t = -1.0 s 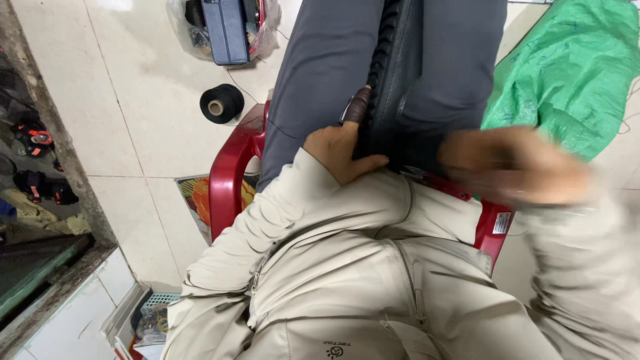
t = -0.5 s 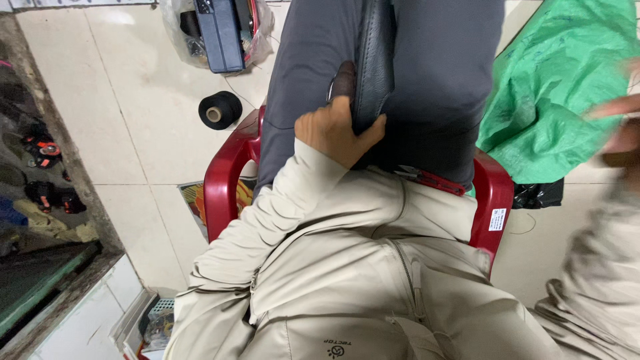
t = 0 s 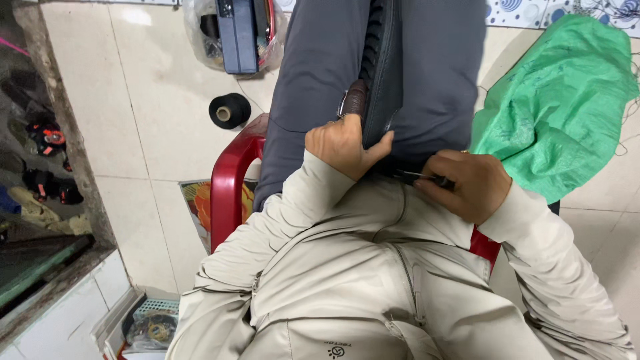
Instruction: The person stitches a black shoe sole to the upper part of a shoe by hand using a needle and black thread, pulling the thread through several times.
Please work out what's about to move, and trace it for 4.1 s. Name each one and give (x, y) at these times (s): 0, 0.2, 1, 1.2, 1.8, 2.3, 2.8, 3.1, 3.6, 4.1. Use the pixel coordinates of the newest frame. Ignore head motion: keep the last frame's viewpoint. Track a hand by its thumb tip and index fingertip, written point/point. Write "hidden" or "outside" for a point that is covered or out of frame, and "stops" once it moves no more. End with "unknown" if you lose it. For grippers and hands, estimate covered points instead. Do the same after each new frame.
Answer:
black shoe with ridged sole: (381, 75) (386, 80) (395, 94) (395, 94) (399, 99) (402, 99) (403, 93) (406, 94) (389, 103) (409, 88)
stitching awl needle: (430, 179) (435, 181) (439, 173) (448, 173) (405, 181) (404, 181) (402, 156) (418, 162) (415, 162) (435, 160)
left hand: (399, 137)/(354, 138) (400, 138)/(353, 134) (323, 17)/(334, 15) (309, 8)/(325, 35) (370, 190)/(379, 99) (377, 188)/(386, 98) (380, 184)/(386, 94) (381, 181)/(370, 121) (355, 163)/(351, 143) (414, 182)/(405, 107)
right hand: (418, 187)/(427, 182) (421, 186)/(431, 186) (419, 169)/(442, 180) (430, 167)/(446, 172) (416, 179)/(403, 155) (408, 187)/(402, 152) (401, 168)/(405, 149) (415, 173)/(418, 146) (417, 170)/(409, 142) (447, 170)/(427, 143)

